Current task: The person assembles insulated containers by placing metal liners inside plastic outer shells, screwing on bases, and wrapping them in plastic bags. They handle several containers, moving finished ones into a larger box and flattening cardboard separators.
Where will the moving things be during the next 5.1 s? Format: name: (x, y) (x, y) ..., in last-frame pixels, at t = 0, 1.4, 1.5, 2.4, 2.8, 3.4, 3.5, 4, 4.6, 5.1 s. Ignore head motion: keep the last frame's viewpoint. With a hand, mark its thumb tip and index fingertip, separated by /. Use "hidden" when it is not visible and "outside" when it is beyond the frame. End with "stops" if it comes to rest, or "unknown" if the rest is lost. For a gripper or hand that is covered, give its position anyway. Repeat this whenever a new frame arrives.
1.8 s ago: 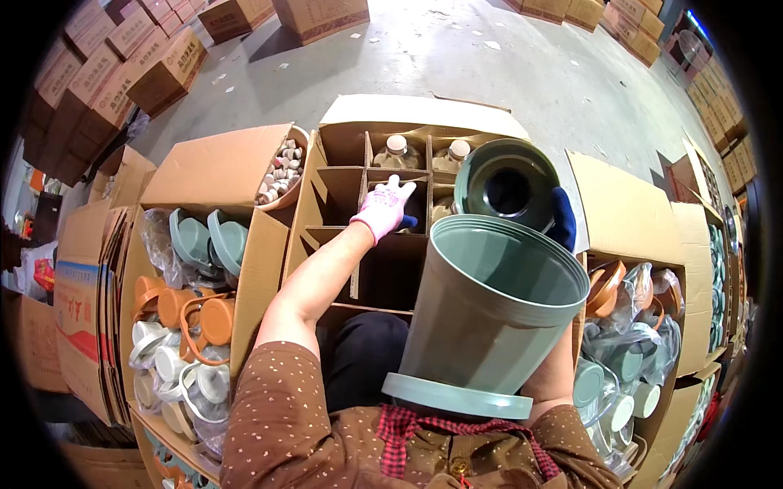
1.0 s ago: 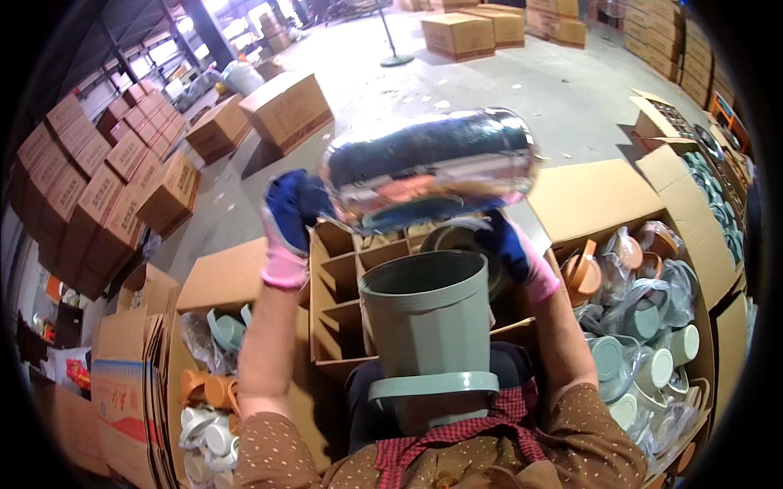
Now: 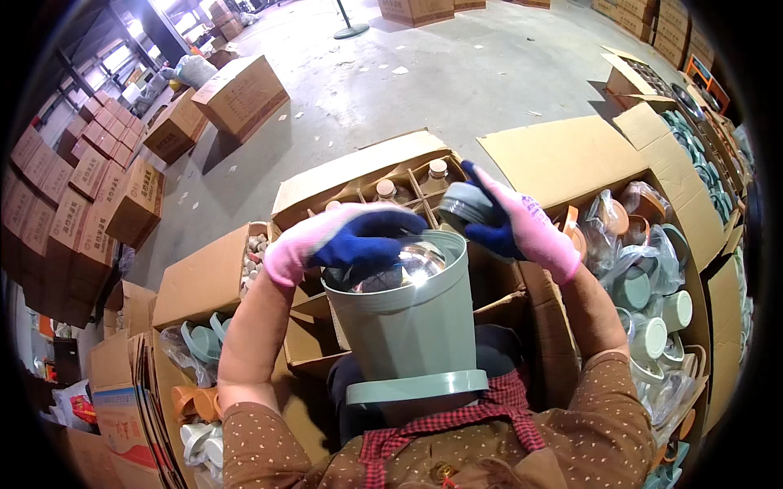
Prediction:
green plastic thermos shell with handle: (407, 330) (407, 330) (407, 330) (407, 330) (407, 330) (407, 330) (407, 330) (405, 339) (410, 365) (411, 355)
green threaded thermos base: (467, 208) (285, 113) (296, 112) (381, 214) (507, 158) (428, 173) (374, 229) (384, 250) (391, 268) (396, 267)
shiny silver thermos liner: (404, 267) (370, 268) (370, 268) (370, 268) (386, 274) (388, 273) (388, 273) hidden hidden hidden
left hand: (403, 235)/(414, 223) (279, 182)/(225, 141) (280, 180)/(226, 136) (284, 214)/(323, 176) (397, 248)/(403, 237) (294, 178)/(329, 133) (277, 211)/(335, 172) (309, 252)/(356, 247) (321, 263)/(358, 253) (349, 272)/(361, 251)
right hand: (474, 225)/(470, 163) (375, 194)/(363, 139) (375, 190)/(366, 127) (442, 192)/(428, 169) (563, 175)/(560, 151) (509, 168)/(483, 142) (441, 184)/(425, 179) (429, 221)/(413, 223) (441, 235)/(414, 235) (431, 240)/(410, 237)

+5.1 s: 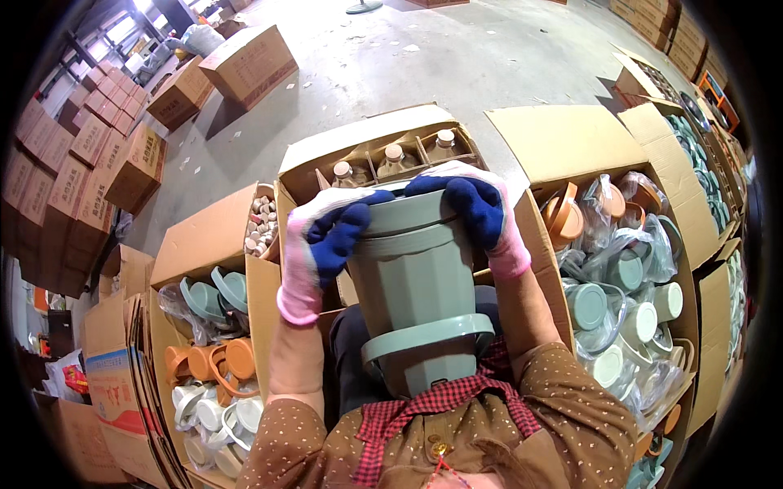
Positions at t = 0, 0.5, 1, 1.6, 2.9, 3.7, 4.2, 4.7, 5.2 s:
green plastic thermos shell with handle: (416, 300) (415, 307) (427, 305) (419, 303) (463, 297) (437, 258) (415, 287) stops
green threaded thermos base: (407, 208) (422, 214) (430, 201) (413, 209) (478, 187) (423, 176) (404, 197) stops
clear plastic bag: (177, 312) (177, 312) (177, 312) (177, 312) (177, 312) (187, 307) (204, 265) (347, 126) (391, 188)
left hand: (365, 207)/(374, 193) (391, 209)/(390, 198) (404, 219)/(400, 183) (333, 204)/(355, 197) (353, 209)/(374, 198) (169, 306)/(169, 304) (272, 143)/(287, 150) (306, 107)/(311, 142) (270, 238)/(289, 234)
right hand: (442, 183)/(422, 182) (474, 127)/(417, 168) (476, 125)/(417, 149) (527, 134)/(470, 179) (454, 165)/(435, 157) (397, 152)/(402, 152) (379, 135)/(369, 129) (420, 100)/(410, 98) (510, 225)/(515, 217)

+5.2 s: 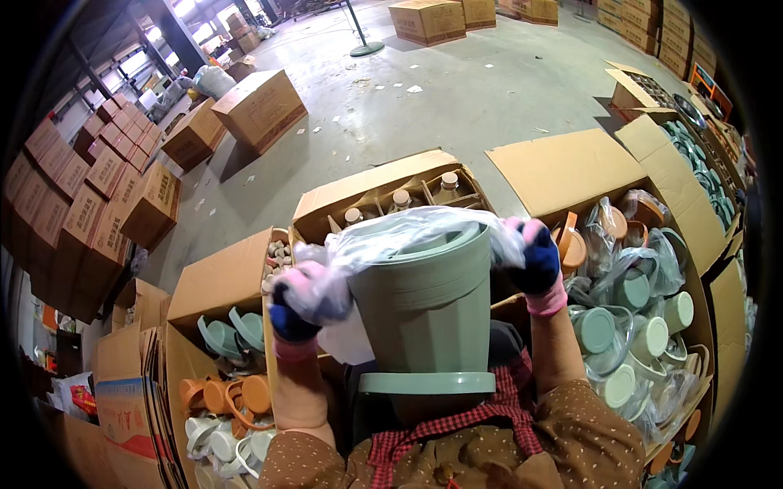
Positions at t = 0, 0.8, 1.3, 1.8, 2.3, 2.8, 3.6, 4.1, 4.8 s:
green plastic thermos shell with handle: (423, 330) (423, 330) (426, 342) (156, 306) (189, 340) (192, 347) stops
green threaded thermos base: (422, 248) (422, 248) (261, 319) (170, 355) hidden hidden hidden hidden hidden
clear plastic bag: (398, 235) (343, 281) (350, 273) (192, 399) (210, 357) (203, 347) hidden hidden hidden
green plastic thermos shell with handle: (219, 339) (219, 339) (219, 339) (219, 339) (219, 339) (219, 339) (202, 352) (205, 342) (433, 343)
green threaded thermos base: hidden hidden hidden hidden hidden hidden hidden (360, 287) (424, 257)
left hand: (288, 283)/(305, 279) (392, 419)/(409, 407) (345, 352)/(346, 337) (160, 380)/(151, 370) (244, 391)/(228, 382) (240, 395)/(226, 390) (163, 346)/(163, 337) (132, 486)/(99, 435) (321, 233)/(348, 217)
right hand: (508, 263)/(513, 255) (479, 419)/(463, 398) (502, 365)/(493, 345) (33, 267)/(45, 232) (151, 337)/(148, 330) (272, 404)/(251, 397) (323, 371)/(316, 363) (408, 219)/(402, 195) (400, 250)/(411, 243)

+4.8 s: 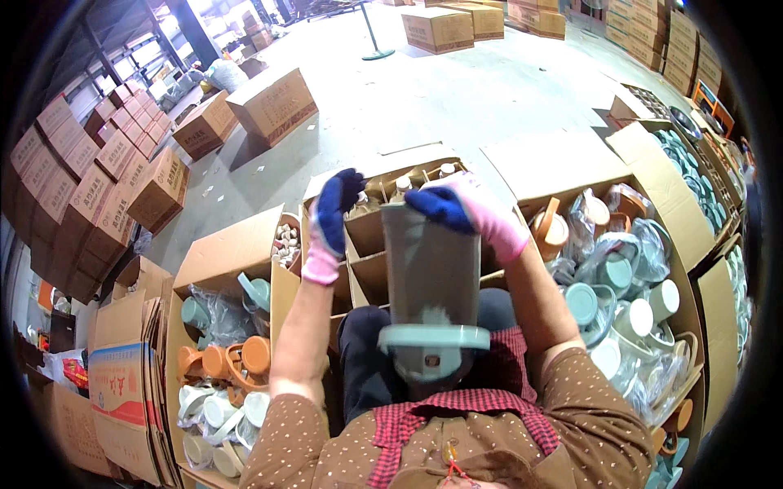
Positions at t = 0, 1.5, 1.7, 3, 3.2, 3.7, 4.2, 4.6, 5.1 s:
green plastic thermos shell with handle: (432, 300) (418, 285) stops
green threaded thermos base: (428, 210) (429, 172) (417, 202) (507, 160) (500, 183) (483, 191) (468, 127) (363, 108) (388, 101)
shiny silver thermos liner: (367, 204) (367, 204) (376, 207) (415, 135) (414, 163) (414, 217) (409, 202) stops
left hand: (344, 189)/(366, 181) (363, 162)/(358, 161) (380, 207)/(367, 196) (370, 118)/(353, 90) (357, 153)/(356, 139) (432, 197)/(430, 193) (381, 123)/(413, 114) (342, 136)/(318, 96) (374, 138)/(341, 92)
right hand: (410, 199)/(418, 202) (448, 176)/(444, 170) (439, 195)/(439, 190) (465, 98)/(459, 122) (471, 154)/(457, 167) (481, 186)/(491, 148) (517, 111)/(490, 96) (420, 163)/(410, 123) (417, 147)/(420, 111)

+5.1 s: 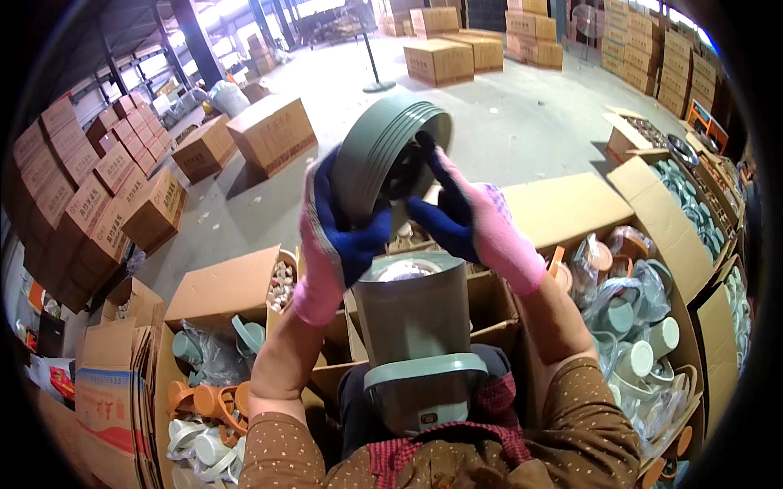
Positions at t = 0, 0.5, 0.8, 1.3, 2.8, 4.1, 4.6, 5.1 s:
green plastic thermos shell with handle: (416, 342) (421, 358) (423, 357) (423, 360) (439, 363) (455, 326) (487, 315) (484, 320)
green threaded thermos base: (391, 159) (403, 247) (408, 253) (415, 256) (442, 263) (405, 264) (428, 247) (414, 250)
left hand: (375, 202)/(341, 148) (346, 250)/(376, 215) (358, 250)/(383, 242) (364, 250)/(383, 244) (422, 269)/(416, 252) (362, 297)/(338, 252) (204, 336)/(201, 328) (197, 335)/(200, 331)
right hand: (421, 210)/(425, 168) (444, 235)/(422, 219) (439, 244)/(423, 231) (457, 231)/(432, 233) (489, 206)/(425, 239) (415, 235)/(404, 236) (423, 245)/(415, 242) (396, 240)/(392, 230)

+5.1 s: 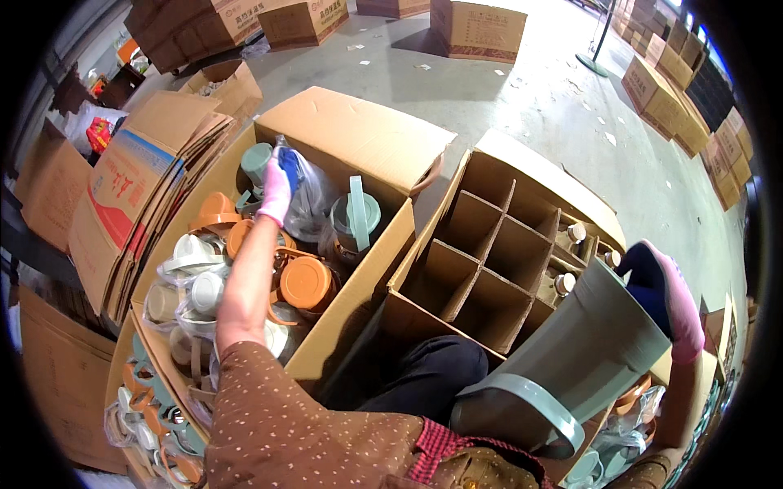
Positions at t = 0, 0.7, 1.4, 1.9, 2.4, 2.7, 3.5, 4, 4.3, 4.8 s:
green plastic thermos shell with handle: (563, 373) (496, 348) (496, 348) (579, 357) (514, 213) (345, 131) (278, 203) (278, 203) hidden hidden
clear plastic bag: (308, 198) (546, 185) (569, 332) (486, 380) (182, 225) (202, 149) (252, 233) (252, 233) hidden hidden
green plastic thermos shell with handle: (355, 218) (355, 218) (355, 218) (355, 218) (355, 218) (355, 218) (355, 218) (346, 217) (328, 269) (492, 401)
clear plastic bag: hidden hidden hidden hidden hidden hidden hidden hidden (358, 270) (581, 427)
left hand: (292, 158)/(299, 156) (650, 244)/(664, 228) (469, 453)/(484, 448) (457, 329)/(469, 323) (296, 188)/(298, 182) (284, 202)/(286, 184) (269, 207)/(268, 190) (373, 178)/(360, 167) (295, 183)/(300, 125) (204, 478)/(175, 403)
right hand: (626, 282)/(629, 268) (639, 247)/(639, 241) outside/(513, 477) (674, 462)/(675, 443) unknown

